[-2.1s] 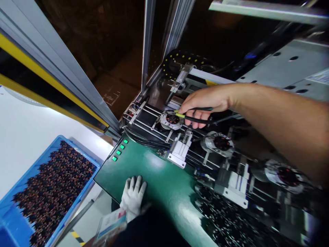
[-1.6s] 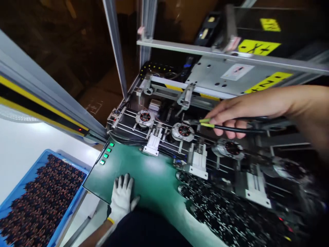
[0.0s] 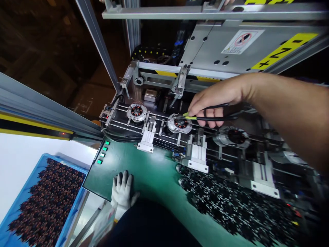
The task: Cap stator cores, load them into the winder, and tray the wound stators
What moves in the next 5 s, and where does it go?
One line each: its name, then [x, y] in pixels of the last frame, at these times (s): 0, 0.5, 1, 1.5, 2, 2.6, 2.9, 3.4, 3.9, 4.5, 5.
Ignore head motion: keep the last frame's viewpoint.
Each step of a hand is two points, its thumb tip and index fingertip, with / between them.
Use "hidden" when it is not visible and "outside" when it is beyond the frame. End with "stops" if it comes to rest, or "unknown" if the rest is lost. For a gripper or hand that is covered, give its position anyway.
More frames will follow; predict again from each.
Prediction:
wire cutters with black and yellow handles: [194, 117] [268, 124] [303, 137] [292, 135] [296, 136] [273, 135] [293, 140] outside outside outside outside
right hand: [181, 118]/[195, 122] [255, 126]/[260, 134] [280, 132]/[277, 140] [270, 129]/[274, 139] [268, 131]/[276, 140] [250, 130]/[268, 141] [271, 139]/[275, 144] outside outside outside outside

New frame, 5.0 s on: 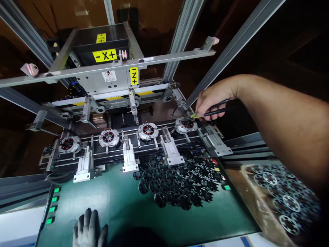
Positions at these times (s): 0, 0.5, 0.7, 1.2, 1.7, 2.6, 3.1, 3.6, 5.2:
wire cutters with black and yellow handles: [200, 115] [200, 117] [200, 116] [198, 117] [174, 134] [128, 201] [131, 197] stops
copper-wound stator: [67, 143] [67, 143] [67, 143] [67, 143] [67, 143] [69, 184] [71, 215] [87, 226] [91, 212]
copper-wound stator: [108, 137] [108, 137] [108, 137] [108, 137] [108, 137] [108, 137] [111, 134] [99, 156] [103, 209]
left hand: [100, 225]/[95, 210] [100, 225]/[95, 211] [100, 225]/[95, 210] [100, 225]/[95, 211] [99, 223]/[96, 207] [77, 147]/[71, 146] [69, 231]/[74, 220] [89, 233]/[90, 223] [158, 137]/[149, 138]
right hand: [196, 115]/[204, 119] [194, 116]/[202, 121] [193, 116]/[202, 120] [187, 116]/[205, 114] [177, 145]/[176, 147] [128, 219]/[123, 206] [116, 144]/[112, 137] [99, 173]/[103, 169] [181, 199]/[179, 185]

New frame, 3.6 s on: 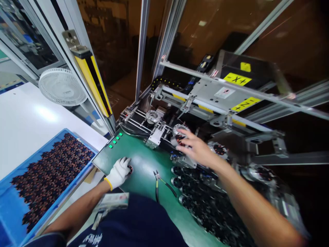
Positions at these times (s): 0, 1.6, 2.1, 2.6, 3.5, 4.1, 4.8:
copper-wound stator: [180, 138] [139, 170] stops
copper-wound stator: [220, 149] hidden [130, 178] [132, 169] [129, 171] [127, 173] [127, 173]
copper-wound stator: [264, 174] [264, 174] [261, 171] [250, 179] [141, 170] [133, 178] [133, 178]
black capped stator core: hidden hidden hidden hidden [182, 182] [164, 150] [155, 114]
left hand: [129, 174]/[131, 169] [241, 163]/[225, 157] [130, 184]/[133, 183] [130, 177]/[131, 173] [143, 178]/[145, 167] [123, 169]/[122, 159] [124, 169]/[123, 159]
right hand: [174, 148]/[173, 147] [229, 218]/[233, 209] [263, 184]/[257, 174] [242, 182]/[237, 180] [179, 191]/[175, 186] [165, 152]/[163, 153] [154, 117]/[154, 117]

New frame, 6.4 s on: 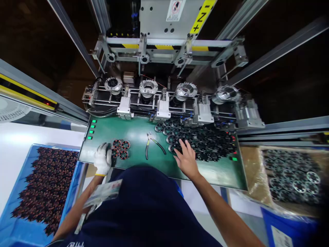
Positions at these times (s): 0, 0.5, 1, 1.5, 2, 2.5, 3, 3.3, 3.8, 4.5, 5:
black capped stator core: [178, 148] [157, 87] [150, 85] stops
black capped stator core: hidden hidden hidden hidden hidden [175, 140] [192, 83] [191, 85] [190, 85] [187, 88] [188, 89]
right hand: [175, 155]/[173, 152] [158, 95]/[158, 95] [150, 90]/[149, 91] [156, 95]/[148, 92] [170, 128]/[166, 119] [171, 145]/[170, 145] [195, 87]/[193, 87] [192, 90]/[189, 90] [192, 90]/[187, 90] [197, 96]/[186, 94] [199, 134]/[195, 125]

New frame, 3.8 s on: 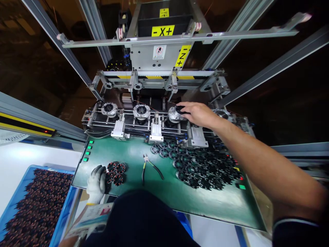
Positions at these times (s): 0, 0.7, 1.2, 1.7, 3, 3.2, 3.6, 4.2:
black capped stator core: hidden hidden hidden [186, 176] [228, 111] [226, 112] [222, 114] [221, 114]
right hand: [182, 114]/[178, 114] [187, 119]/[177, 116] [192, 160]/[187, 150] [181, 182]/[178, 178] [230, 116]/[225, 116] [228, 117]/[223, 117] [240, 119]/[222, 116] [238, 123]/[221, 118]

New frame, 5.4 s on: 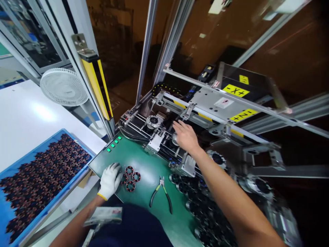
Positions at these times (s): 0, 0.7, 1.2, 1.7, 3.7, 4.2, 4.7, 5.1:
right hand: [177, 135]/[170, 127] [224, 221]/[238, 208] outside outside unknown

